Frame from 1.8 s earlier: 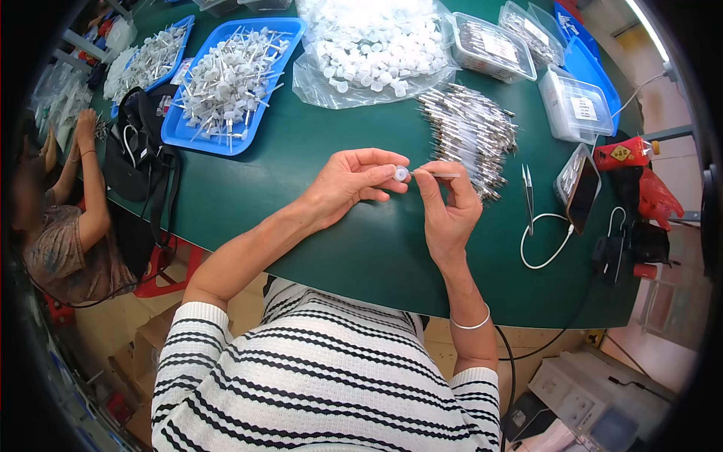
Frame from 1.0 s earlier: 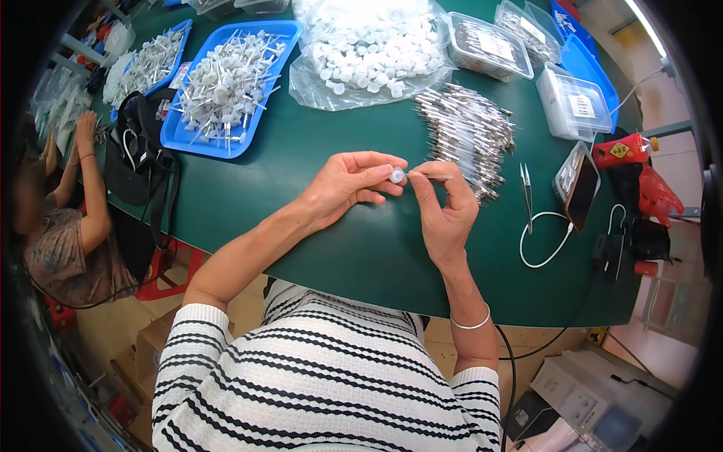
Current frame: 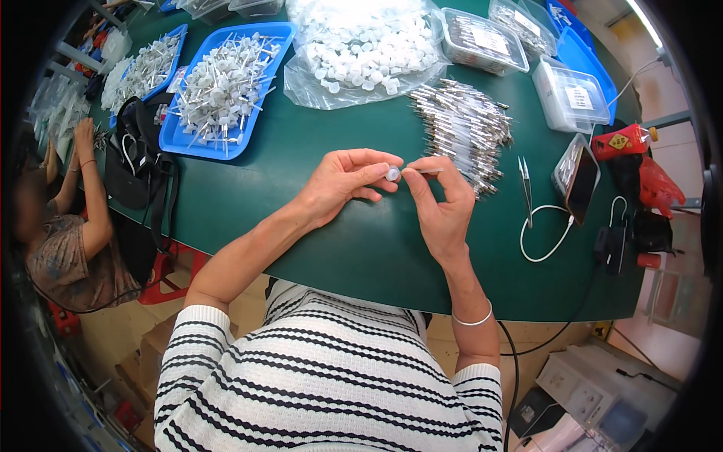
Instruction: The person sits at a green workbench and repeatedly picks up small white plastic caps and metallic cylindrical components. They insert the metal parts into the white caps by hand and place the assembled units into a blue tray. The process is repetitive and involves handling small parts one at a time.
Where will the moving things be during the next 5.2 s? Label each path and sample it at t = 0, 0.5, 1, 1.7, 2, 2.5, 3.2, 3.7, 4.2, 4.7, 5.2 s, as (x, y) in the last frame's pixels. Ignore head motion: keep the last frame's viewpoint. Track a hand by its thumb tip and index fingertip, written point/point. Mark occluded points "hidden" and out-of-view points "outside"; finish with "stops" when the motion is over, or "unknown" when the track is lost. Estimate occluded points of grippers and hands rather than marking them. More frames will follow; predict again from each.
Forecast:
thin metal cylindrical component: (423, 173) (423, 172) (420, 173) (419, 173) (419, 172) (418, 174) (415, 176) (404, 178) (407, 185) stops
right hand: (407, 173)/(413, 169) (407, 174)/(413, 170) (405, 176)/(410, 171) (404, 175)/(409, 169) (405, 175)/(409, 169) (405, 174)/(409, 170) (399, 177)/(403, 171) (402, 185)/(405, 182) (404, 188)/(406, 185) (400, 188)/(403, 187) (403, 189)/(397, 193)

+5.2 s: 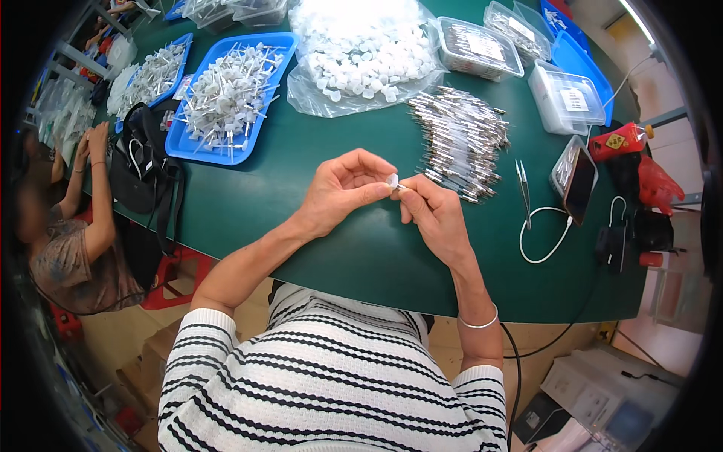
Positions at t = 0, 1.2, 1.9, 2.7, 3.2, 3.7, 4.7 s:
white plastic cap: (393, 181) (394, 187) (389, 191) (384, 200) hidden hidden hidden
thin metal cylindrical component: (403, 189) (406, 191) (402, 194) (396, 202) hidden hidden hidden
thin metal cylindrical component: hidden hidden hidden hidden hidden (481, 192) (450, 176)
left hand: (387, 188)/(390, 172) (386, 183)/(389, 176) (377, 187)/(372, 189) (378, 189)/(376, 196) (213, 80)/(210, 80) (222, 65)/(217, 57) (265, 36)/(255, 38)
right hand: (403, 192)/(397, 197) (395, 196)/(395, 186) (390, 200)/(389, 190) (382, 208)/(381, 196) (477, 199)/(478, 195) (480, 195)/(481, 194) (450, 177)/(448, 167)

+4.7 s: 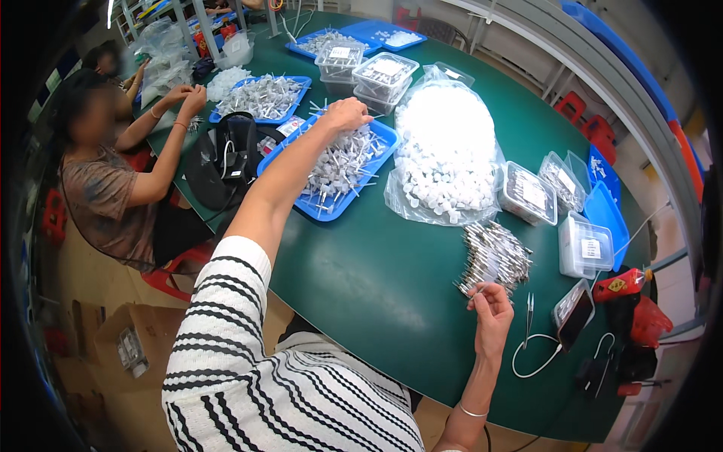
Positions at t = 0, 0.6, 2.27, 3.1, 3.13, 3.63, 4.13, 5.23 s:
thin metal cylindrical component: (479, 292) (475, 294) (473, 281) (471, 273) (473, 277) (471, 277) stops
left hand: (372, 119)/(362, 116) (366, 107)/(357, 105) (441, 241)/(435, 234) (437, 268)/(446, 266) (437, 269)/(446, 267) (437, 271)/(445, 268) (437, 267)/(446, 270) (437, 263)/(444, 269)
right hand: (479, 293)/(479, 285) (472, 296)/(473, 289) (478, 282)/(477, 273) (472, 277)/(473, 272) (472, 277)/(473, 272) (466, 277)/(468, 272) (469, 278)/(468, 274) (460, 281)/(464, 274)

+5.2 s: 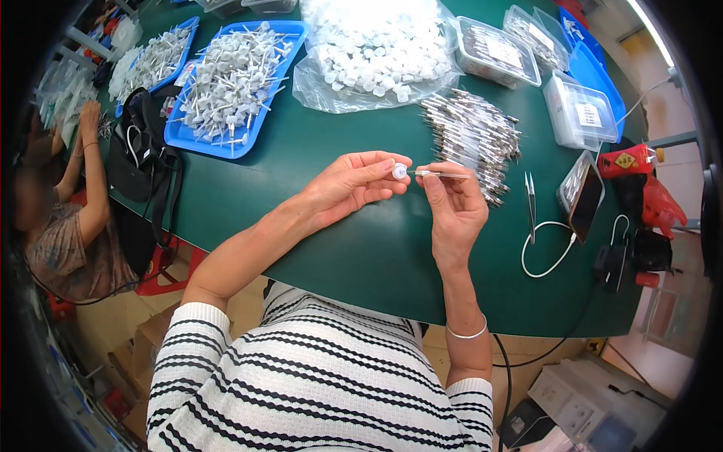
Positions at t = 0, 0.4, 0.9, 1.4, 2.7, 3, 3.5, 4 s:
right hand: (428, 178)/(432, 167) (424, 179)/(428, 169) (424, 179)/(428, 170) (423, 179)/(427, 170) (422, 179)/(424, 172) (418, 181)/(424, 173) (417, 183)/(424, 175) (413, 186)/(420, 176)

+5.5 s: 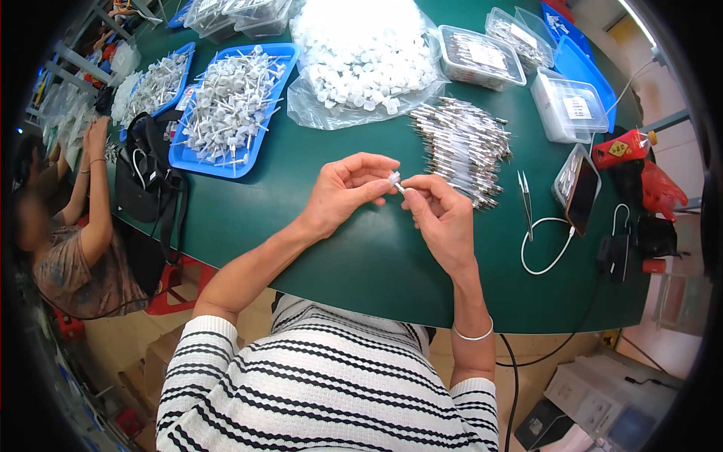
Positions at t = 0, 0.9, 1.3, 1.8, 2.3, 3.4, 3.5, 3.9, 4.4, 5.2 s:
white plastic cap: (394, 179) (395, 187) (395, 187) (399, 191) (403, 197) (399, 216) (398, 217) (385, 225) hidden hidden
thin metal cylindrical component: (402, 190) (404, 194) (403, 194) (407, 197) (411, 200) (406, 211) (405, 212) (394, 219) hidden hidden
left hand: (387, 184)/(396, 168) (386, 189)/(394, 177) (387, 190)/(394, 180) (391, 198)/(399, 188) (393, 211)/(402, 191) (402, 214)/(395, 201) (402, 216)/(393, 203) (389, 218)/(380, 218) (196, 72)/(191, 68) (384, 105)/(395, 102)
right hand: (408, 195)/(404, 189) (405, 196)/(410, 198) (405, 198)/(408, 198) (403, 197)/(400, 202) (405, 199)/(394, 204) (401, 214)/(391, 221) (400, 216)/(390, 222) (388, 225)/(379, 226) (447, 196)/(449, 191) (464, 175)/(459, 163)

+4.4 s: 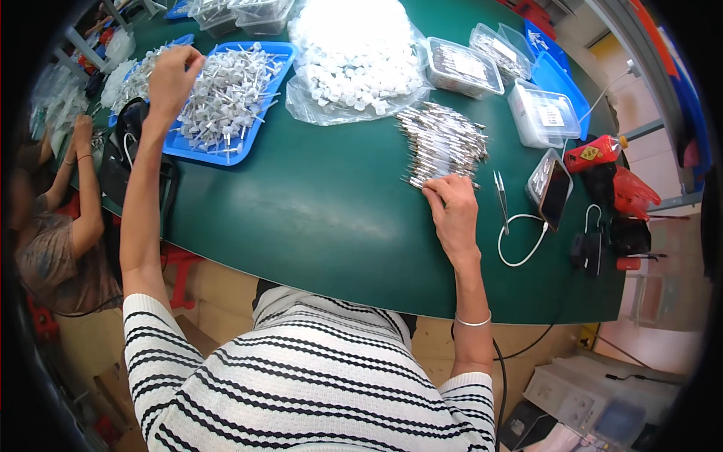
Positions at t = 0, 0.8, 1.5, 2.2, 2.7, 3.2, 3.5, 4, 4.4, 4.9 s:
thin metal cylindrical component: hidden (455, 169) (409, 170) (425, 176) (424, 177) (419, 180) stops
left hand: (201, 58)/(197, 54) (374, 107)/(385, 105) (376, 170)/(386, 155) (379, 169)/(389, 171) (378, 168)/(389, 172) (378, 166)/(388, 174) stops
right hand: (430, 192)/(432, 187) (448, 170)/(444, 160) (418, 168)/(407, 165) (420, 175)/(420, 172) (416, 177)/(416, 174) (409, 179)/(412, 176) (407, 180)/(412, 176) (405, 180)/(410, 177) stops

